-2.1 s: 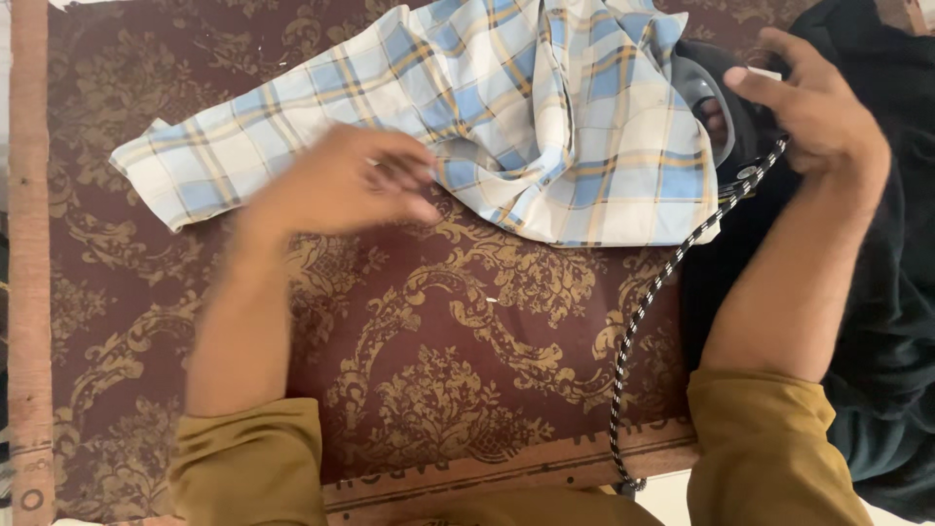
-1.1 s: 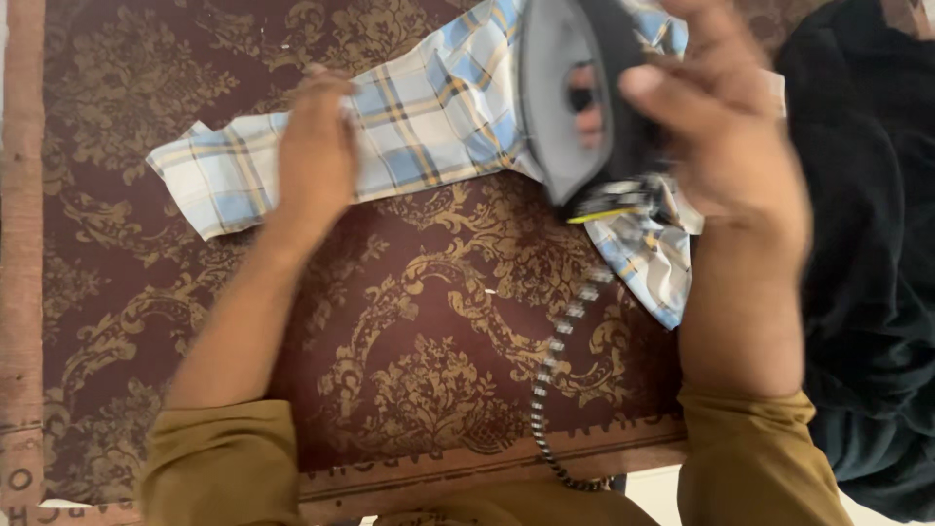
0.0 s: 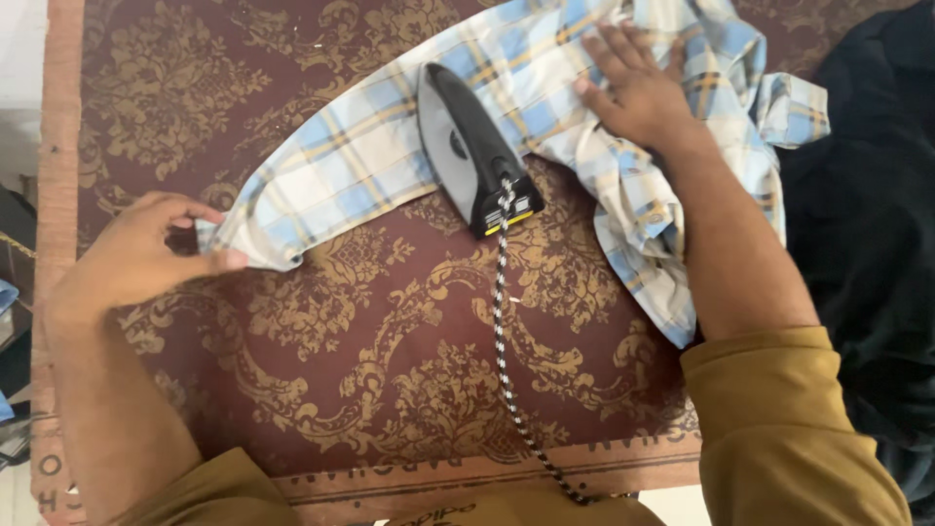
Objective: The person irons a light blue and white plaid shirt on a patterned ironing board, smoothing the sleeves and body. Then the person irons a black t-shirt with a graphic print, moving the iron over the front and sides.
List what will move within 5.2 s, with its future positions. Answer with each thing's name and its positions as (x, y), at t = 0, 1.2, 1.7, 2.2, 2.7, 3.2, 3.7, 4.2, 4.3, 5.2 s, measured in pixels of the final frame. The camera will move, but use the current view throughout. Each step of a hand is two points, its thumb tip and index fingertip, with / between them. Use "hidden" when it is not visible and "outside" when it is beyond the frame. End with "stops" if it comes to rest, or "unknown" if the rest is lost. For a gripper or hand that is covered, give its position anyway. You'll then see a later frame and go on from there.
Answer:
light blue and white plaid shirt: (570, 117) (594, 98) (609, 114) stops
black and grey corded iron: (470, 149) (470, 149) (470, 149) (470, 149) (470, 149) (560, 78) (557, 78) (546, 79) (535, 94) (506, 118)
left hand: (238, 260)/(213, 218) (176, 131)/(157, 123) (314, 97)/(319, 85) (483, 46)/(494, 13) (472, 68)/(470, 23) (490, 86)/(487, 25) (493, 101)/(486, 36) (463, 83)/(480, 19) (457, 76)/(475, 7) (381, 189)/(400, 54)
right hand: (579, 88)/(589, 39) (657, 82)/(671, 39) (626, 55)/(613, 35) (563, 76)/(558, 17) (569, 51)/(560, 40) (576, 30)/outside (576, 34)/(566, 5) (564, 37)/(547, 5) (558, 48)/(537, 13) (519, 77)/(498, 46)

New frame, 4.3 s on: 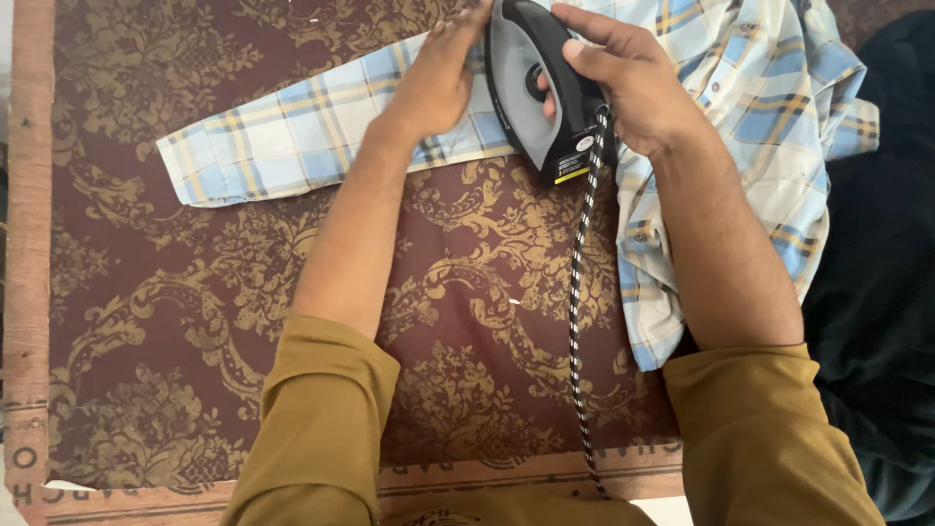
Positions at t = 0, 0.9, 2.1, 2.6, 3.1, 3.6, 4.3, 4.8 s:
black and grey corded iron: (544, 91) (512, 115) (465, 134) (456, 151) (477, 114) (421, 124) (428, 125) (398, 129)
left hand: (463, 68)/outside (381, 183)/(405, 42) (381, 117)/(392, 29) (355, 65)/(384, 24) (357, 73)/(375, 13) (373, 100)/(352, 80) (416, 73)/(417, 89) (392, 91)/(396, 94)
right hand: (572, 45)/(551, 7) (531, 74)/(509, 39) (494, 95)/(477, 79) (512, 171)/(469, 101) (500, 122)/(503, 59) (478, 103)/(465, 58) (529, 85)/(511, 50) (499, 135)/(489, 72)

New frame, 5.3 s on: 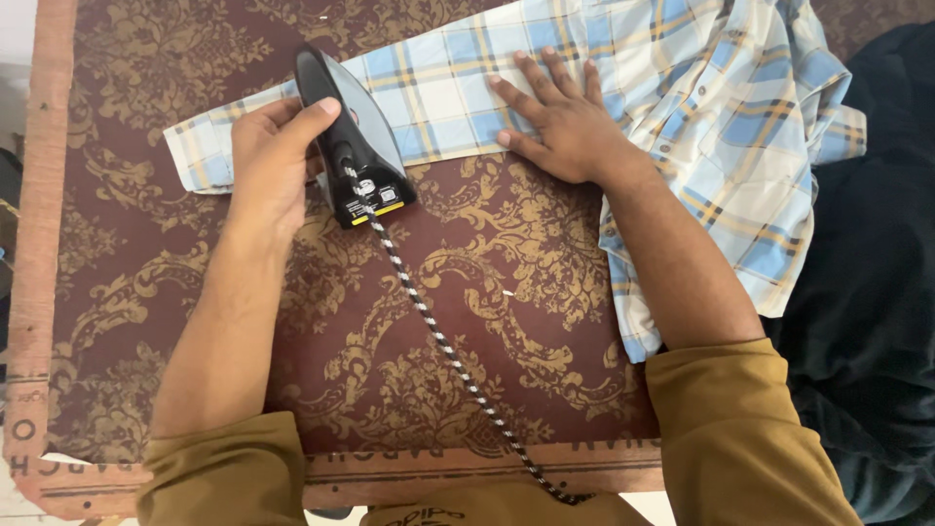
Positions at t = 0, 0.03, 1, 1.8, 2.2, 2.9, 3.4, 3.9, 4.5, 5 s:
black and grey corded iron: (352, 140) (351, 140) (190, 122) (214, 172) (282, 135) (317, 150) (367, 137) (420, 123) (460, 114) (504, 106)
left hand: (329, 109)/(339, 111) (327, 112)/(337, 113) (157, 130)/(146, 107) (168, 132)/(176, 138) (228, 117)/(243, 111) (275, 122)/(287, 109) (346, 101)/(355, 93) (408, 87)/(413, 83) (456, 80)/(457, 71) (511, 71)/(508, 63)

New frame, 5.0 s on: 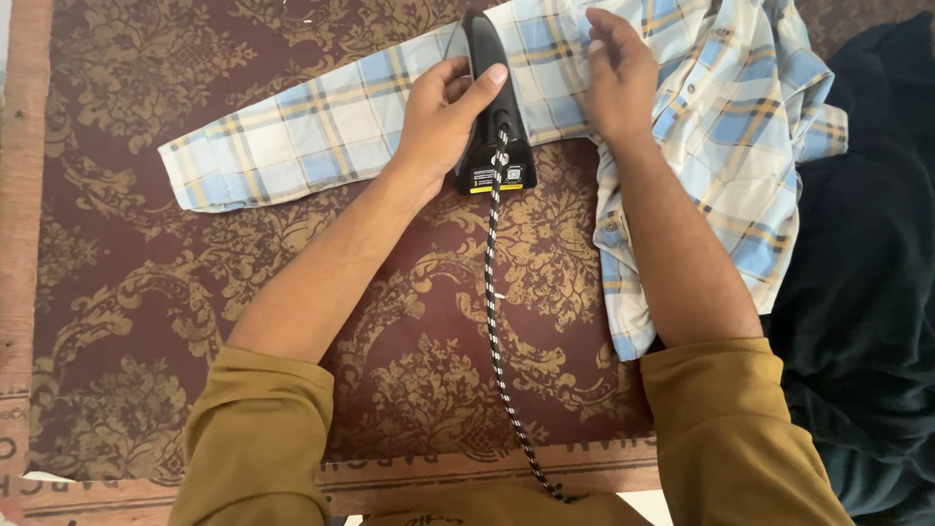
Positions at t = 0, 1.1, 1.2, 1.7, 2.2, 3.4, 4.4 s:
black and grey corded iron: (491, 108) (568, 93) (564, 81) (507, 98) (426, 109) (506, 273) (490, 302)
left hand: (497, 74)/(494, 68) (586, 59)/(581, 56) (580, 44)/(577, 44) (519, 63)/(505, 59) (421, 68)/(415, 61) (498, 287)/(526, 248) (303, 139)/(246, 52)
right hand: (599, 50)/(593, 17) (610, 43)/(601, 23) (608, 46)/(599, 24) (601, 52)/(591, 26) (596, 54)/(587, 29) (588, 63)/(580, 38) (569, 87)/(556, 53)

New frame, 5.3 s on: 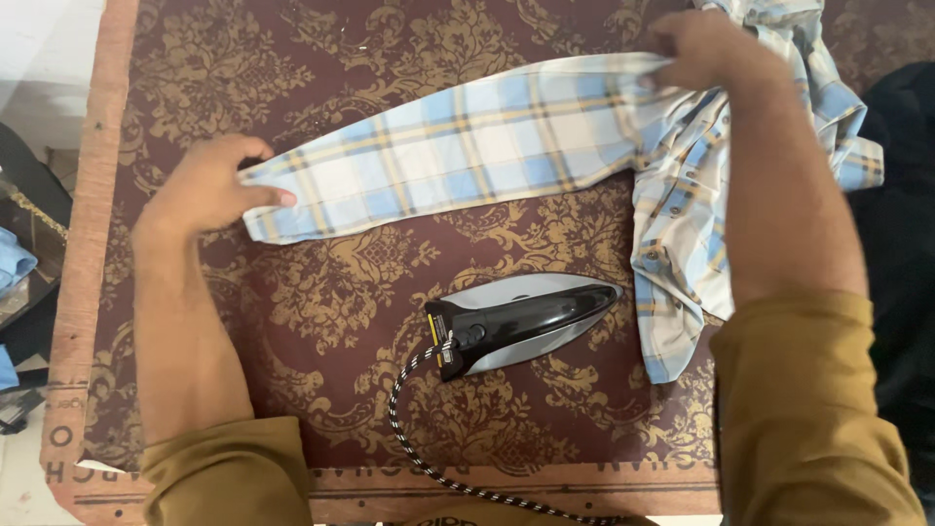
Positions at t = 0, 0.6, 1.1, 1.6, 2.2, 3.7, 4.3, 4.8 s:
light blue and white plaid shirt: (636, 139) (742, 93) (644, 81) (662, 135) stops
black and grey corded iron: (520, 323) (520, 323) (520, 323) (520, 323) (520, 323) (648, 169) (628, 175) (606, 182)
right hand: (650, 87)/(656, 43) (787, 78)/(801, 43) (798, 147)/(802, 115) (702, 146)/(697, 127) (577, 295)/(546, 244) (661, 164)/(660, 98) (643, 161)/(636, 108) (620, 165)/(613, 115)

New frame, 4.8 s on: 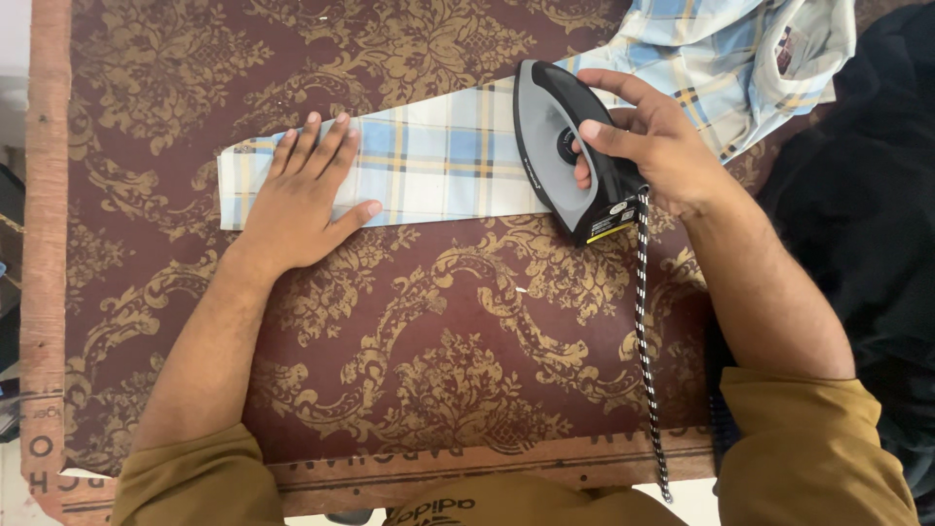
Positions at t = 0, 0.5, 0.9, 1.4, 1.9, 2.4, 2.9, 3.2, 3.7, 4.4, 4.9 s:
black and grey corded iron: (576, 150) (566, 151) (556, 151) (521, 181) (492, 178) (472, 192) (463, 196) (460, 187) (444, 193) (437, 184) (421, 166)
left hand: (375, 206)/(351, 132) (374, 207)/(348, 127) (417, 173)/(370, 104) (412, 185)/(385, 119) (408, 185)/(379, 119) (408, 189)/(379, 121) (400, 180)/(382, 116) (397, 183)/(382, 119) (384, 174)/(380, 116) (436, 177)/(434, 179) (412, 158)/(417, 136)
right hand: (587, 129)/(579, 79) (578, 120)/(567, 71) (567, 120)/(553, 67) (519, 153)/(501, 96) (483, 146)/(485, 83) (462, 168)/(455, 95) (452, 171)/(441, 103) (449, 162)/(452, 98) (440, 180)/(431, 113) (503, 127)/(501, 79) (501, 130)/(503, 75)

